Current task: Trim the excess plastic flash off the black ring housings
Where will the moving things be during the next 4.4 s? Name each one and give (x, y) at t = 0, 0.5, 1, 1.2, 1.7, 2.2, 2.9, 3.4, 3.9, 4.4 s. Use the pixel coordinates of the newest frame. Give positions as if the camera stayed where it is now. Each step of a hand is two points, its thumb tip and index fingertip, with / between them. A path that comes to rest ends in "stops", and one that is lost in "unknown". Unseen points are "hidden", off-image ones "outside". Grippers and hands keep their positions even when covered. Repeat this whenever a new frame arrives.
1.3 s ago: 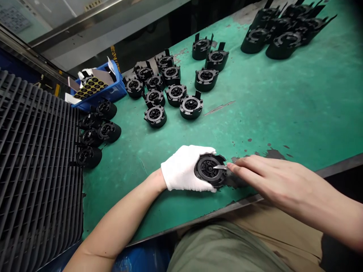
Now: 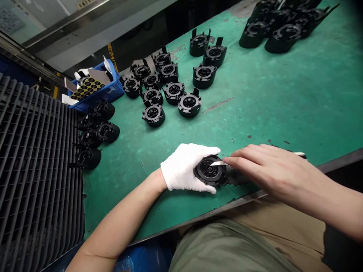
black ring housing: (211, 170) (212, 170) (211, 170) (211, 170) (201, 154) (207, 162) stops
slim metal trimming tool: (221, 162) (222, 166) (223, 169) (222, 171) (232, 154) (219, 158) (217, 159) (218, 162) (217, 158) (218, 163)
left hand: (218, 200)/(220, 152) (218, 199)/(220, 153) (217, 200)/(220, 152) (217, 199)/(219, 152) (217, 177)/(203, 138) (219, 192)/(200, 153) (219, 194)/(206, 149) (221, 194)/(207, 148) (224, 194)/(210, 142) (226, 189)/(210, 146)
right hand: (245, 164)/(221, 164) (253, 172)/(225, 169) (258, 180)/(226, 173) (257, 180)/(227, 173) (248, 164)/(229, 156) (246, 165)/(221, 157) (244, 164)/(221, 160) (250, 170)/(226, 167) (243, 163)/(223, 162) (251, 173)/(225, 168)

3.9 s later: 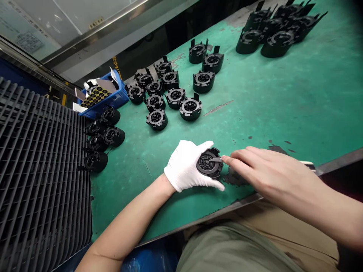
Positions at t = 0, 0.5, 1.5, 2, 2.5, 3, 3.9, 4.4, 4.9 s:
left hand: (227, 194)/(212, 144) (229, 190)/(212, 148) (219, 195)/(216, 151) (222, 194)/(217, 150) (222, 192)/(214, 148) (220, 190)/(217, 151) (221, 189)/(209, 143) (222, 185)/(208, 144) (221, 186)/(207, 143)
right hand: (244, 163)/(225, 163) (252, 173)/(227, 168) (240, 157)/(223, 161) (251, 169)/(227, 162) (245, 168)/(226, 163) (243, 169)/(227, 164) (239, 160)/(218, 156) (239, 162)/(224, 162) (243, 163)/(224, 162)

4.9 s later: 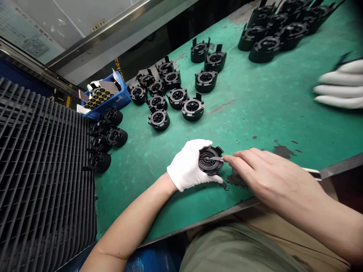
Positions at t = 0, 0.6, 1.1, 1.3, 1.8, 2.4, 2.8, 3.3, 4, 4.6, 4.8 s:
black ring housing: (210, 160) (212, 157) (213, 163) (213, 163) (210, 160) (210, 160) (211, 160) (211, 158) (216, 165) stops
slim metal trimming tool: (220, 159) (224, 154) (223, 158) (223, 158) (238, 150) (222, 161) (226, 163) (223, 165) (236, 164) (228, 161) (228, 161)
left hand: (224, 186)/(209, 143) (225, 189)/(210, 143) (229, 195)/(215, 146) (230, 194)/(216, 147) (226, 191)/(203, 148) (229, 185)/(212, 151) (231, 186)/(211, 153) (230, 184)/(211, 155) (227, 194)/(223, 154) (230, 197)/(223, 150) (232, 195)/(226, 156)
right hand: (246, 163)/(227, 163) (249, 160)/(231, 157) (245, 159)/(226, 159) (244, 159)/(224, 159) (252, 157)/(238, 151) (241, 165)/(227, 167) (231, 167)/(219, 156) (226, 168)/(215, 161) (245, 166)/(235, 165) (242, 157)/(231, 162) (245, 159)/(238, 166)

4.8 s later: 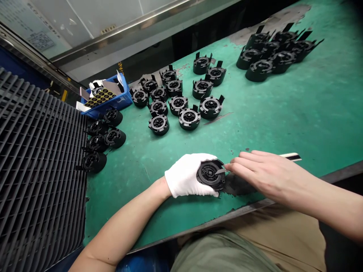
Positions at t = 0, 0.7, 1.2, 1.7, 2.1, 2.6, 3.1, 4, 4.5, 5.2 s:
slim metal trimming tool: (222, 170) (224, 177) (223, 176) (223, 176) (223, 175) (222, 175) (229, 174) (226, 174) (225, 173) (226, 177)
right hand: (238, 169)/(231, 176) (247, 184)/(229, 181) (237, 185)/(230, 183) (240, 185)/(230, 182) (243, 185)/(231, 183) (247, 189)/(232, 190) (245, 173)/(231, 174) (243, 171)/(231, 176) (240, 170)/(231, 176) (247, 178)/(233, 180)

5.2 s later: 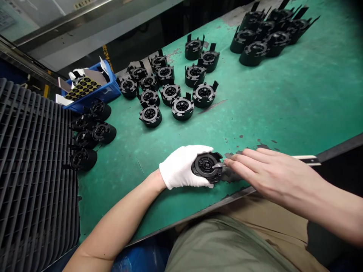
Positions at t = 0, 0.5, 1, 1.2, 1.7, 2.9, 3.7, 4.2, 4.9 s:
left hand: (218, 193)/(215, 154) (218, 191)/(214, 153) (218, 192)/(214, 153) (218, 192)/(215, 154) (218, 193)/(215, 155) (219, 193)/(215, 155) (218, 193)/(215, 155) (218, 193)/(216, 154) (217, 199)/(211, 147)
right hand: (240, 164)/(227, 167) (235, 174)/(230, 171) (233, 177)/(230, 179) (243, 178)/(231, 179) (245, 171)/(232, 177) (232, 162)/(238, 173) (238, 168)/(229, 172) unknown

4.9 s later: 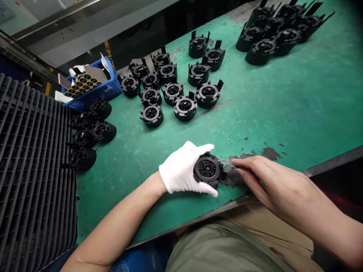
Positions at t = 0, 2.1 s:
black ring housing: (208, 170) (218, 171)
slim metal trimming tool: (229, 162) (237, 169)
left hand: (220, 204)/(214, 149) (219, 199)/(206, 168)
right hand: (240, 174)/(231, 165) (248, 178)/(247, 178)

